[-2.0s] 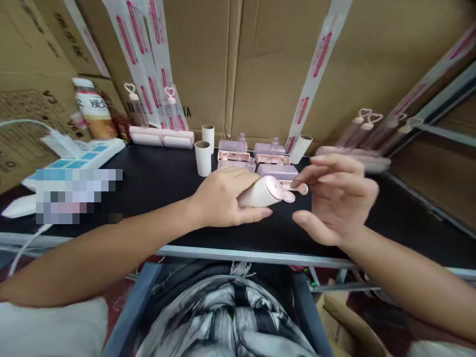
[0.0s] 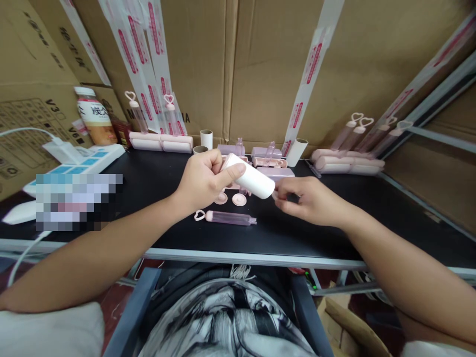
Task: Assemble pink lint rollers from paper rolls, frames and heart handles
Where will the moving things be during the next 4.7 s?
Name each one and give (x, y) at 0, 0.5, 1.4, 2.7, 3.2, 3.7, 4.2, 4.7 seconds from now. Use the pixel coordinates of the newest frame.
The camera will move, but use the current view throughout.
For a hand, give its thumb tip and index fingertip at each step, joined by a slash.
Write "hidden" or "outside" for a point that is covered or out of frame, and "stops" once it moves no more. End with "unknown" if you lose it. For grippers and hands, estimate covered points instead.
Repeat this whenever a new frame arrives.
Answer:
white paper roll: (250, 178) (258, 171) (260, 185) (248, 164) (244, 161) (256, 176) (250, 166) (249, 162)
round pink end cap: (277, 196) (288, 175) (281, 169) (260, 138) (253, 130) (271, 148) (263, 138) (255, 130)
pink roller frame: (273, 188) (273, 188) (273, 188) (273, 188) (270, 201) (261, 223) (257, 217) hidden
left hand: (248, 167)/(212, 175) (251, 162)/(235, 173) (261, 210)/(245, 195) (254, 191)/(245, 171) (250, 171)/(249, 178) (262, 188)/(252, 195) (252, 171)/(246, 193) (257, 177)/(251, 181)
right hand: (279, 203)/(285, 206) (282, 185)/(288, 187) (294, 192)/(298, 166) (296, 193)/(300, 187) (292, 190)/(288, 191) (281, 213)/(282, 215) (275, 199)/(279, 200) (254, 286)/(245, 280)

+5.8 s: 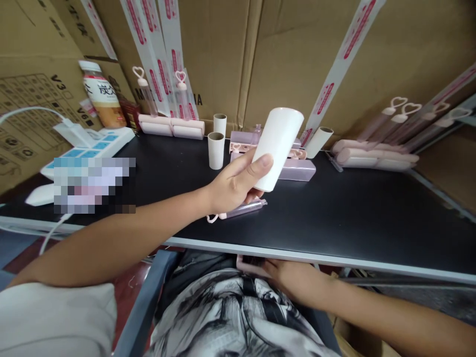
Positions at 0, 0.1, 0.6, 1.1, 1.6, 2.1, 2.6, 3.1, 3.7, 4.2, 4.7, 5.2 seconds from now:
white paper roll: (277, 149) (273, 148) (269, 146) (278, 163) (271, 172) (283, 184) (282, 200) (276, 196) (277, 193) (277, 191) (275, 179) (278, 177)
round pink end cap: (288, 111) (285, 110) hidden hidden hidden (302, 166) (309, 200) (303, 199) (305, 195) (307, 192) (299, 174) hidden
pink roller frame: (254, 269) (265, 294) (285, 194) (289, 190) (294, 194) (329, 153) (337, 182) (317, 183) (321, 181) (348, 187) (336, 188) (309, 190)
left hand: (277, 155)/(273, 172) (273, 149)/(270, 176) (263, 142)/(260, 183) (281, 163)/(273, 184) (280, 181)/(278, 191) (291, 217)/(280, 187) (270, 218)/(274, 191) (275, 212)/(268, 186) (272, 206)/(265, 184) (272, 203)/(264, 183) (273, 198)/(262, 175) (284, 201)/(265, 184)
right hand: (272, 272)/(259, 275) (287, 316)/(281, 306) (306, 202)/(300, 192) (297, 188)/(296, 173) (295, 188)/(295, 175) (317, 162)/(305, 150) (329, 237)/(300, 185) (306, 225)/(314, 188) (309, 223)/(321, 187) (308, 218)/(322, 187) (308, 194)/(322, 165) (317, 182)/(312, 158)

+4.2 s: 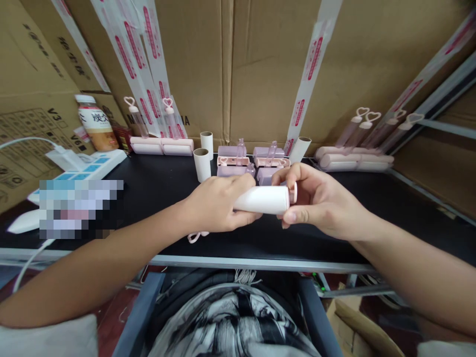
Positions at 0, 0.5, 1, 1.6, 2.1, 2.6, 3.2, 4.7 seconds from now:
white paper roll: (260, 200) (257, 188) (256, 187) (256, 187) (257, 189) (254, 188) (224, 165) (238, 182)
round pink end cap: (287, 199) (279, 182) hidden hidden hidden hidden hidden hidden
pink roller frame: (292, 191) (277, 192) (269, 196) (267, 198) (263, 203) (264, 198) (236, 174) (247, 195)
translucent purple handle with heart top: (197, 236) (197, 236) (197, 236) (197, 236) (197, 236) (197, 236) (197, 236) (258, 203)
left hand: (256, 212)/(248, 193) (257, 207)/(246, 186) (264, 209)/(248, 194) (228, 159)/(223, 149) (250, 193)/(246, 164) (263, 212)/(256, 175) (240, 163)/(235, 150) (254, 185)/(250, 167)
right hand: (282, 224)/(295, 193) (280, 201)/(291, 172) (286, 188)/(283, 167) (289, 182)/(287, 157) (284, 187)/(284, 163) (278, 188)/(278, 166) (245, 232)/(227, 216) (258, 211)/(248, 209)

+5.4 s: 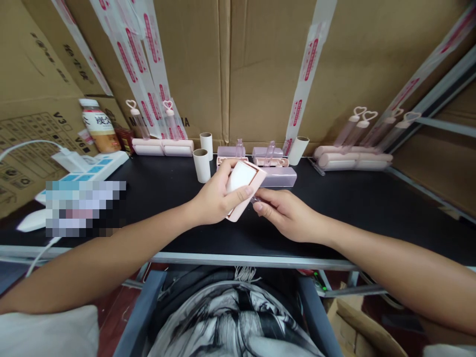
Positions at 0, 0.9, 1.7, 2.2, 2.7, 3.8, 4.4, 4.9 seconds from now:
white paper roll: (239, 180) (242, 183) (243, 183) (244, 185) (257, 157) hidden (280, 92) (324, 155)
pink roller frame: (248, 194) (249, 196) (250, 197) (251, 196) (268, 170) hidden (269, 123) (300, 161)
translucent purple handle with heart top: (255, 201) (253, 202) (253, 203) (254, 204) (268, 179) hidden (254, 158) (266, 177)
translucent purple roller cover: (278, 178) (278, 178) (278, 178) (278, 178) hidden hidden (274, 179) (341, 114)
left hand: (255, 190)/(246, 166) (257, 193)/(246, 166) (258, 194)/(247, 167) (259, 194)/(247, 170) (214, 145)/(202, 134) (265, 207)/(254, 206) (256, 189)/(250, 186) (251, 187)/(246, 196)
right hand: (254, 206)/(248, 208) (248, 206)/(251, 211) (247, 208)/(251, 213) (245, 211)/(250, 213) (266, 184)/(263, 180) unknown

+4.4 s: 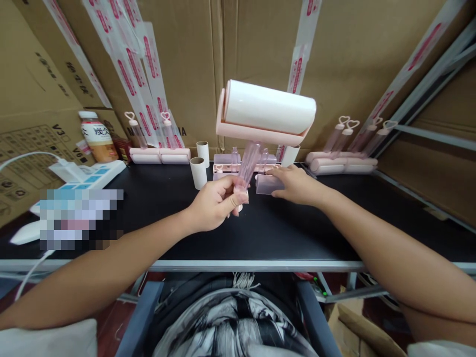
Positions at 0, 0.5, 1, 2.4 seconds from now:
white paper roll: (269, 107) (311, 162) (292, 159) (286, 161)
pink roller frame: (260, 134) (291, 168) (276, 165) (271, 165)
translucent purple handle with heart top: (248, 167) (260, 184) (248, 177) (248, 178)
translucent purple roller cover: (269, 184) (325, 125) (309, 144) (289, 160)
left hand: (250, 195)/(245, 192) (245, 193)/(242, 202) (237, 182)/(229, 194) (240, 185)/(229, 199)
right hand: (273, 192)/(266, 174) (331, 127)/(329, 120) (315, 140)/(308, 123) (291, 157)/(280, 140)

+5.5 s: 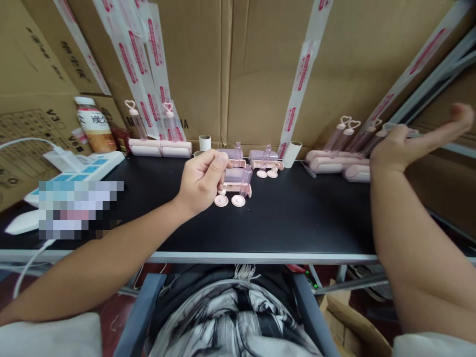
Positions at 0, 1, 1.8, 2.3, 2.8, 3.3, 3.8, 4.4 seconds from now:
translucent purple handle tube: (246, 179) (261, 176) (260, 172) (255, 192) (252, 197) (250, 200) (252, 204) (245, 205)
pink heart handle cap: hidden hidden (232, 168) (242, 189) (240, 194) (239, 198) (242, 200) (222, 204)
left hand: (228, 154)/(229, 172) (226, 188)/(224, 187) (235, 167)/(223, 171) (242, 187)/(234, 190) (241, 199)/(237, 200) (238, 202)/(240, 201) (240, 204)/(237, 205) (231, 167)/(222, 179)
right hand: (392, 132)/(430, 102) (261, 173)/(261, 171) (266, 179)/(274, 170) (252, 199)/(245, 190) (248, 204)/(242, 197) (245, 207)/(244, 201) (245, 209)/(246, 203) (253, 208)/(251, 203)

